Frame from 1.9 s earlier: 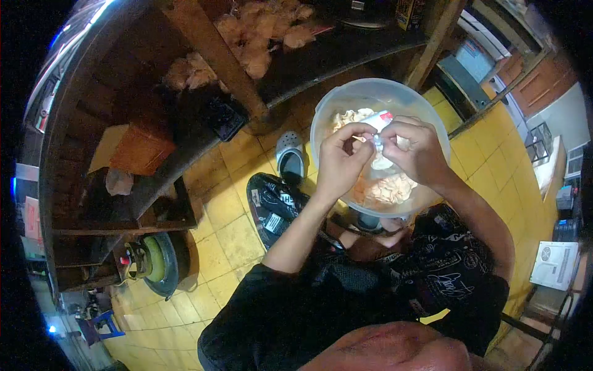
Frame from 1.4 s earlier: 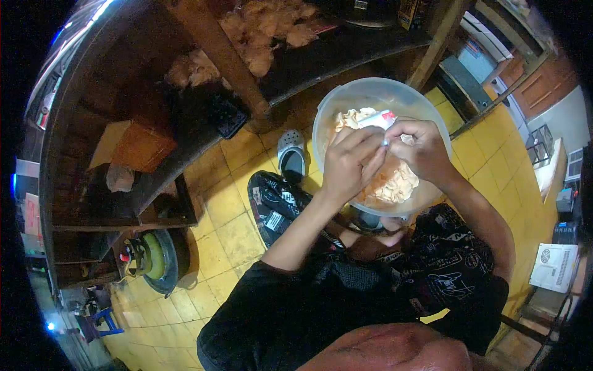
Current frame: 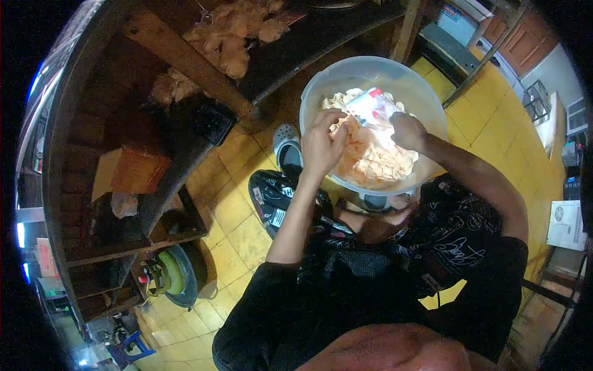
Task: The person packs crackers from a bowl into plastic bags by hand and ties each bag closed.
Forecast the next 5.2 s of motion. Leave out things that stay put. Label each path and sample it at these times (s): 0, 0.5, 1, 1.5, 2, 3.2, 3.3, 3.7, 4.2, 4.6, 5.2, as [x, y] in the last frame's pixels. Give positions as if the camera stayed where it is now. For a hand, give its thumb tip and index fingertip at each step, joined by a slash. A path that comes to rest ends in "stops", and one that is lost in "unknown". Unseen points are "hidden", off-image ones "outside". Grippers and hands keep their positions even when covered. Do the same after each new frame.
clear plastic bag: [382, 125] [363, 108] [346, 102] [373, 80] [337, 102] [351, 133] [353, 135] [351, 136] [353, 132] [363, 147] [362, 151]
handful of crackers: hidden hidden hidden hidden hidden hidden hidden [371, 167] [372, 139] [377, 139] [375, 134]
left hand: [345, 123]/[342, 117] [342, 123]/[340, 116] [326, 108]/[329, 102] [345, 108]/[371, 122] [320, 111]/[319, 111] [337, 128]/[345, 129] [340, 129]/[348, 127] [337, 132]/[346, 126] [341, 129]/[345, 118] [370, 149]/[368, 119] [360, 134]/[361, 115]
right hand: [397, 139]/[394, 128] [385, 125]/[381, 114] [373, 118]/[368, 113] [395, 102]/[388, 94] [395, 85]/[396, 83] [384, 183]/[386, 146] [385, 185]/[387, 155] [375, 177]/[366, 160] [370, 144]/[360, 132] [374, 135]/[361, 133] [366, 131]/[357, 125]

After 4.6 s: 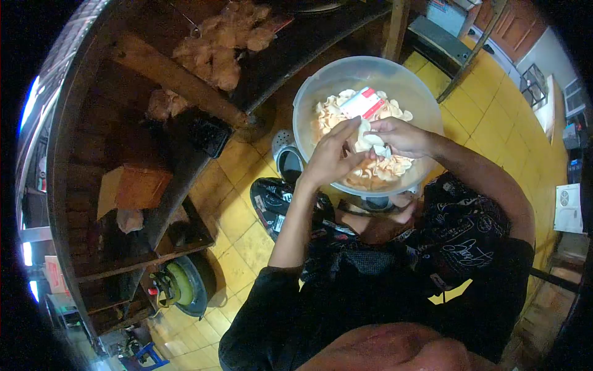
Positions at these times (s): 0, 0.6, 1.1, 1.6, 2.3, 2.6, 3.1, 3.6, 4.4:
handful of crackers: [371, 140] [368, 136] [370, 135] [367, 129] [370, 124] [363, 128] [356, 126] [356, 129] [353, 132]
left hand: [364, 152]/[359, 121] [352, 137]/[352, 118] [346, 133]/[344, 121] [342, 136]/[346, 124] [340, 136]/[344, 133] [347, 136]/[351, 127] [353, 134]/[344, 114] [338, 126]/[336, 117] [345, 129]/[342, 121]
right hand: [367, 136]/[354, 136] [359, 134]/[349, 128] [363, 140]/[356, 131] [362, 126]/[360, 124] [361, 127]/[359, 122] [362, 118]/[356, 115] [356, 132]/[355, 123] [355, 134]/[350, 124] [354, 142]/[345, 130]

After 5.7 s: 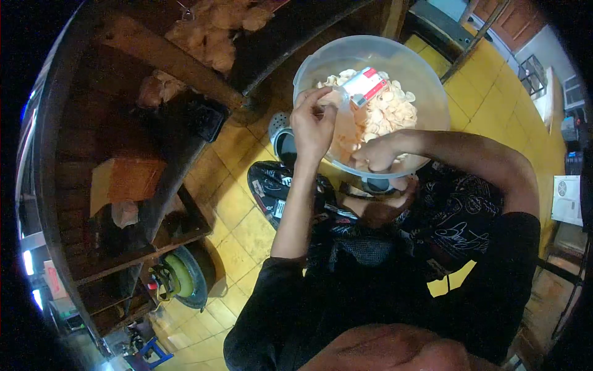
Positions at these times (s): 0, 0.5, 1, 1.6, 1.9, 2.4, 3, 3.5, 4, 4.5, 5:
clear plastic bag: [341, 116] [347, 114] [363, 127] [372, 129] [364, 125] [364, 132] [357, 126] [343, 117] [348, 117] [355, 116] [360, 121]
handful of crackers: hidden [376, 116] [369, 108] [377, 114] [371, 108] [365, 111] [355, 93] hidden hidden hidden hidden
handful of crackers: hidden hidden hidden hidden hidden hidden hidden hidden hidden [385, 113] [362, 110]
left hand: [331, 106]/[330, 90] [342, 114]/[341, 94] [371, 125]/[366, 93] [382, 129]/[383, 97] [374, 124]/[369, 98] [365, 121]/[366, 106] [345, 112]/[349, 100] [326, 107]/[328, 99] [334, 109]/[334, 97] [346, 118]/[348, 93] [363, 124]/[360, 98]
right hand: [373, 175]/[360, 175] [378, 128]/[360, 117] [371, 117]/[364, 99] [372, 107]/[369, 98] [371, 111]/[362, 104] [368, 113]/[371, 98] [357, 105]/[354, 91] [375, 168]/[366, 162] [394, 175]/[385, 171] [383, 118]/[373, 101] [367, 121]/[350, 104]

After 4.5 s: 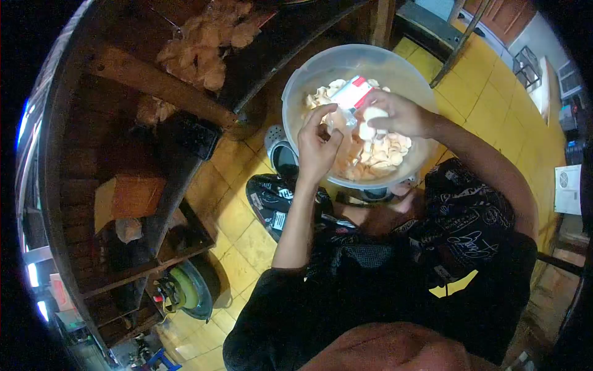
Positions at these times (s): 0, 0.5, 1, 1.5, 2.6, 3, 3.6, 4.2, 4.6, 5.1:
clear plastic bag: [342, 128] [347, 132] [343, 133] [343, 133] [355, 152] [348, 125] [349, 143] [289, 111] [283, 103] [363, 154]
handful of crackers: [372, 122] [349, 122] [348, 123] hidden hidden hidden hidden hidden hidden hidden
left hand: [334, 130]/[334, 106] [350, 136]/[346, 110] [343, 137]/[340, 111] [334, 135]/[335, 109] [359, 137]/[355, 124] [348, 129]/[350, 123] [344, 117]/[382, 124] [312, 119]/[318, 141] [305, 124]/[317, 121] [341, 136]/[334, 138]
right hand: [370, 128]/[360, 112] [354, 132]/[337, 116] [363, 127]/[352, 117] [351, 119]/[347, 111] [341, 115]/[338, 110] [354, 92]/[343, 92] [343, 150]/[326, 124] [339, 106]/[350, 126] [345, 108]/[343, 115] [354, 127]/[343, 120]

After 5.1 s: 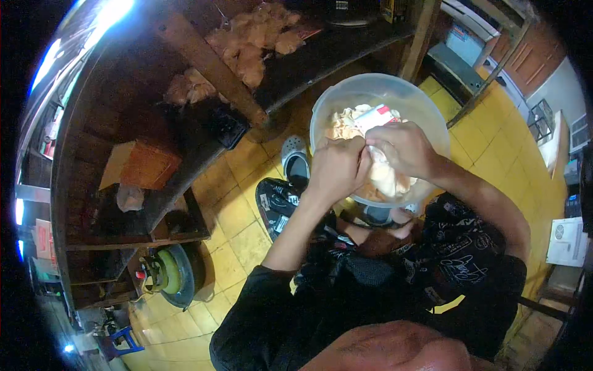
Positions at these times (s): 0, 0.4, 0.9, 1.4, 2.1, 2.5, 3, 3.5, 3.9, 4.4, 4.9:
clear plastic bag: [382, 173] [382, 163] [372, 164] [376, 160] [383, 171] [377, 160] [373, 161] [375, 157] [383, 159] [393, 159] hidden
left hand: [365, 152]/[358, 153] [372, 148]/[367, 140] [358, 141]/[359, 131] [371, 148]/[366, 144] [377, 151]/[370, 145] [377, 148]/[368, 142] [366, 139]/[359, 135] [362, 137]/[362, 124] [374, 143]/[373, 130] [383, 152]/[380, 145] [320, 117]/[314, 103]
right hand: [379, 147]/[370, 139] [373, 131]/[371, 115] [370, 138]/[368, 115] [372, 136]/[374, 122] [381, 137]/[379, 111] [381, 143]/[377, 119] [377, 143]/[371, 132] [379, 138]/[379, 129] [384, 133]/[387, 134] [390, 138]/[387, 139] [389, 163]/[388, 143]

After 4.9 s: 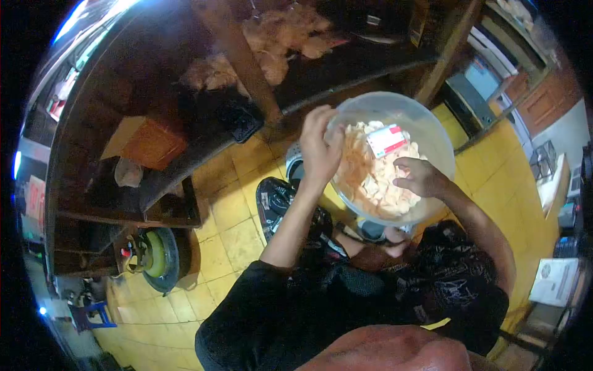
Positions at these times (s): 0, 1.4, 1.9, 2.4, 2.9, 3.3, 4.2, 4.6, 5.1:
red and white pack of plastic bags: [385, 141] [399, 157] [391, 155] [389, 156] [392, 178] [397, 174] [398, 171] [377, 173] [386, 116]
clear plastic bag: hidden hidden hidden hidden hidden hidden hidden [416, 152] [423, 123]
left hand: [340, 126]/[336, 112] [382, 155]/[386, 156] [365, 149]/[367, 150] [366, 149]/[366, 147] [387, 164]/[390, 159] [391, 165]/[394, 161] [389, 165]/[384, 162] [375, 159]/[371, 150] [383, 140]/[372, 103]
right hand: [396, 182]/[397, 162] [418, 154]/[415, 145] [411, 154]/[407, 147] [405, 153]/[403, 150] [397, 168]/[397, 167] [402, 166]/[402, 165] [401, 161]/[400, 160] [439, 134]/[437, 133] [444, 126]/[443, 115]

